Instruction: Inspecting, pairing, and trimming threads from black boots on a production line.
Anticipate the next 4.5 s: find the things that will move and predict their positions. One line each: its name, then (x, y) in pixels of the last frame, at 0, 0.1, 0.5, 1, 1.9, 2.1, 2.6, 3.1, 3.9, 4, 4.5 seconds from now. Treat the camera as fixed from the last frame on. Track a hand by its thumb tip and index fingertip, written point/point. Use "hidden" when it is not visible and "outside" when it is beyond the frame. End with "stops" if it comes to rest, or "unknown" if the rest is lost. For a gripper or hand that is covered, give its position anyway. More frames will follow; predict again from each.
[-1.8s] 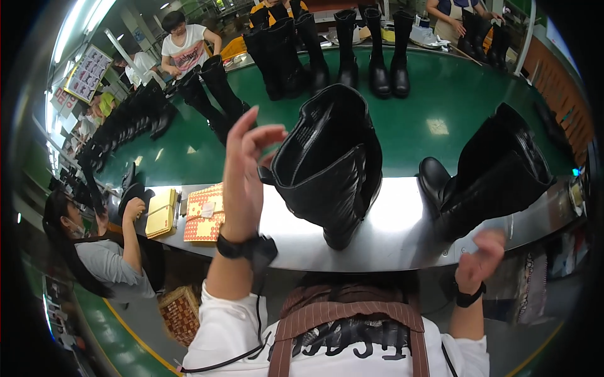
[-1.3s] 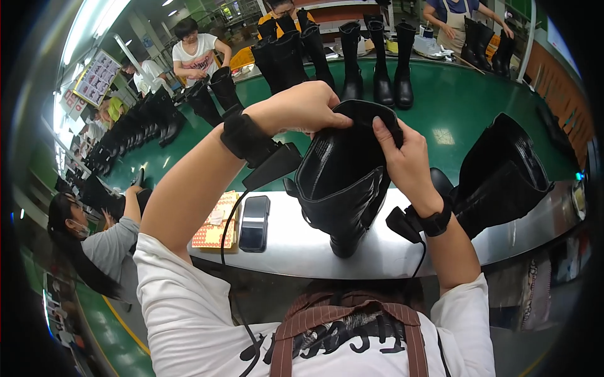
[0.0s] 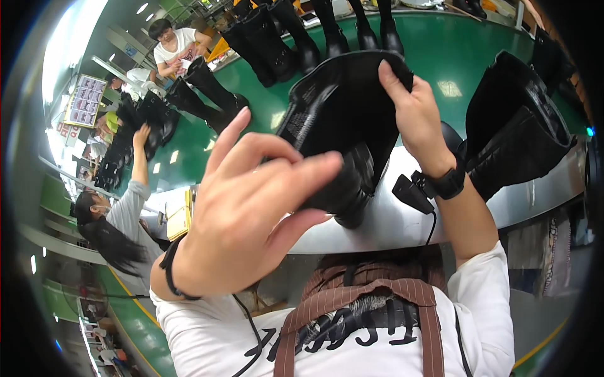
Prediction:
tall black quilted boot: (347, 141) (350, 166) (332, 156) (313, 157) (315, 147) (290, 152) stops
tall black quilted boot: (510, 132) (510, 132) (510, 132) (510, 132) (510, 132) (510, 132) (499, 138) (499, 137) (492, 132) (491, 133) (510, 137)
small thread snips: (523, 156) (523, 156) (523, 156) (523, 156) (523, 156) hidden hidden hidden hidden hidden (570, 89)
left hand: (308, 233)/(317, 187) (302, 276)/(321, 261) (290, 193)/(297, 157) (356, 227)/(340, 197) (342, 204)/(337, 190) (331, 212)/(315, 205) (446, 169)/(430, 131) (460, 84)/(445, 79) (435, 85)/(431, 91) (435, 84)/(430, 86) (476, 108)/(474, 109)
right hand: (385, 61)/(370, 77) (390, 62)/(373, 75) (364, 115)/(358, 81) (365, 199)/(371, 202) (451, 182)/(449, 149) (549, 185)/(551, 133) (539, 212)/(546, 203) (536, 211)/(546, 202) (527, 143)/(528, 144) (530, 139)/(531, 141) unknown

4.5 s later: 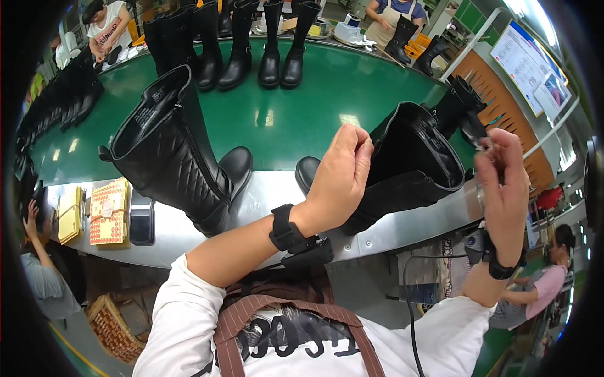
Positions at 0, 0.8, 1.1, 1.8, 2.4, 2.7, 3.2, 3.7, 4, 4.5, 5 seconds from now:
tall black quilted boot: (401, 172) (409, 172) (410, 170) (398, 173) (393, 172) (392, 172) (389, 172) (387, 181) (381, 190) (396, 168) (393, 165)
small thread snips: (479, 137) (425, 153) (430, 156) (413, 159) (406, 155) (413, 156) hidden hidden hidden (415, 216) (415, 216)
left hand: (370, 144)/(367, 145) (388, 159)/(388, 154) (388, 160)/(389, 155) (369, 137)/(370, 138) (370, 139)/(369, 135) (360, 129)/(361, 132) (316, 158)/(309, 144) (378, 247)/(404, 224) (376, 251)/(398, 235) (330, 222)/(322, 215) (343, 213)/(340, 226)
right hand: (481, 157)/(487, 139) (428, 164)/(441, 156) (430, 162)/(443, 157) (416, 171)/(425, 157) (405, 167)/(415, 153) (427, 163)/(435, 155) (432, 183)/(436, 175) (480, 184)/(471, 144) (434, 190)/(438, 162) (362, 209)/(360, 203) (342, 228)/(348, 213)

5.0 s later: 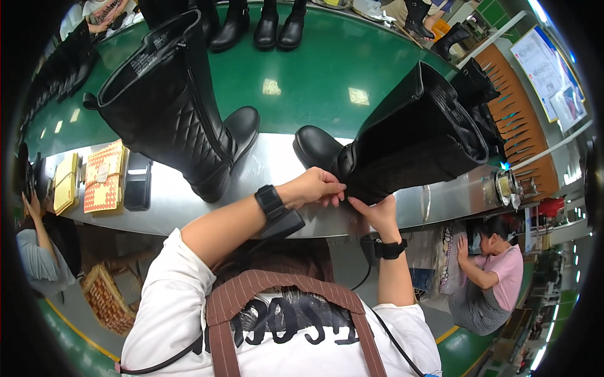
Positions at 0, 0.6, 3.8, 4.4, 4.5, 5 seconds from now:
tall black quilted boot: (179, 118) (179, 118) (192, 92) (193, 89) (190, 90) (198, 89)
tall black quilted boot: (406, 141) (400, 131) (354, 148) stops
left hand: (353, 184)/(349, 198) (373, 164)/(371, 188) (266, 138)/(272, 118) stops
right hand: (350, 201)/(357, 185) (341, 206)/(351, 180) (282, 111)/(289, 108) (286, 113)/(289, 104) (283, 111)/(286, 104) (279, 126)/(284, 124)

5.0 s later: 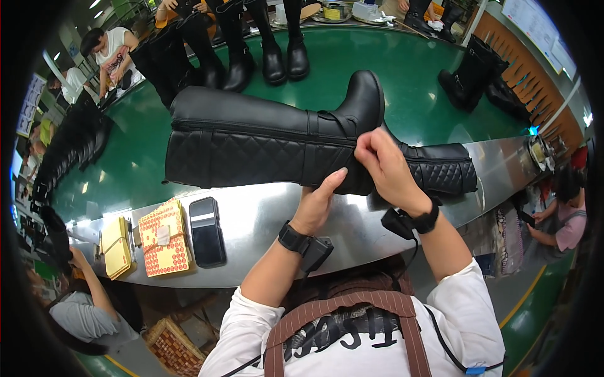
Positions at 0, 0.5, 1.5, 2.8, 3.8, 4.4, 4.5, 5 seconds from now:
tall black quilted boot: (278, 141) (271, 146) (255, 113) (385, 158) (285, 86) (289, 87) (288, 86) (289, 81)
tall black quilted boot: (432, 169) (432, 169) (285, 163) (346, 107) (354, 70) (352, 69) (354, 70) (356, 63)
left hand: (340, 171)/(339, 153) (319, 157)/(329, 151) (334, 191)/(332, 172) (293, 152)/(318, 144) (271, 151)/(287, 140) stops
right hand: (356, 160)/(361, 158) (422, 190)/(403, 206) (381, 132)/(378, 112) (380, 145)/(356, 148) (380, 132)/(363, 131) stops

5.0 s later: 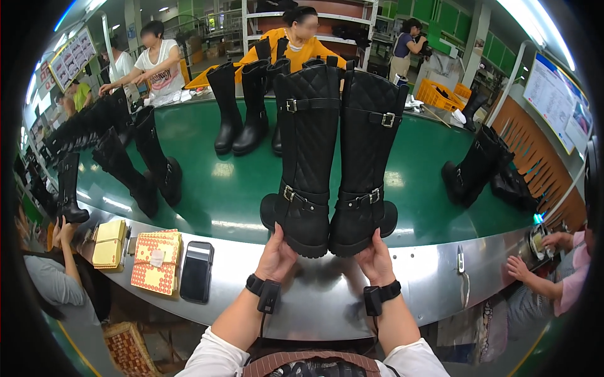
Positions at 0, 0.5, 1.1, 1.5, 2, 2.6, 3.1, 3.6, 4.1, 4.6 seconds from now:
tall black quilted boot: (306, 160) (354, 187) (449, 188) (399, 87) (372, 108) stops
tall black quilted boot: (366, 160) (409, 203) (386, 187) (371, 100) (355, 111) (339, 112) stops
tall black quilted boot: (278, 132) (278, 132) (278, 132) (278, 132) (278, 132) (278, 132) (217, 125) (215, 114) (316, 195) (319, 221)
tall black quilted boot: (309, 109) (309, 109) (309, 109) (309, 109) (309, 109) (298, 107) (293, 116) stops
left hand: (276, 224)/(291, 213) (290, 224)/(315, 219) (310, 240)/(326, 243) (303, 245)/(313, 246) (300, 248)/(310, 250) (306, 249)/(314, 251) (307, 248)/(314, 249) (293, 241)/(298, 242) (282, 227)/(324, 228) (301, 232)/(330, 234)
right hand: (378, 228)/(360, 220) (360, 264)/(377, 218) (384, 229)/(385, 206) (360, 121)/(382, 114) (352, 161)/(360, 143) (297, 156)/(290, 153) (283, 142)/(289, 151) (291, 158)/(293, 167) (338, 265)/(326, 280) (462, 253)/(468, 250)

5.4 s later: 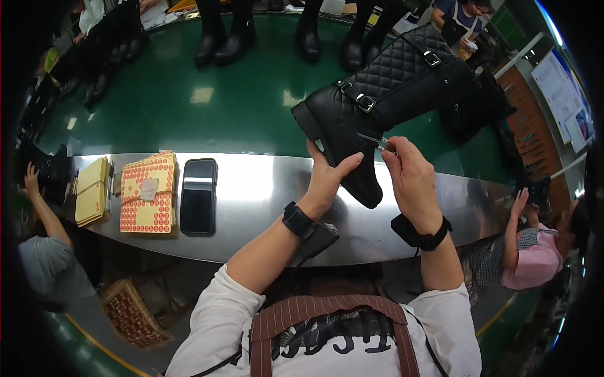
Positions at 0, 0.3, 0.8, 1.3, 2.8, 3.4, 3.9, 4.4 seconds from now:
small thread snips: (377, 141) (358, 133) (358, 131) (420, 155) (368, 134) (370, 137) (379, 130) (383, 124)
tall black quilted boot: (382, 99) (379, 97) (374, 96) (363, 88) (336, 70) (339, 74) (347, 80) (356, 84)
left hand: (359, 155)/(324, 130) (357, 155)/(318, 127) (356, 155)/(318, 127) (313, 125)/(326, 118) (320, 142)/(349, 143) (322, 143)/(346, 147) (312, 136)/(346, 142) (315, 141)/(346, 147)
right hand: (385, 152)/(391, 147) (364, 141)/(376, 144) (363, 139)/(375, 142) (421, 162)/(418, 159) (372, 144)/(371, 147) (375, 145)/(372, 151) (381, 142)/(375, 149) (373, 134)/(377, 134)

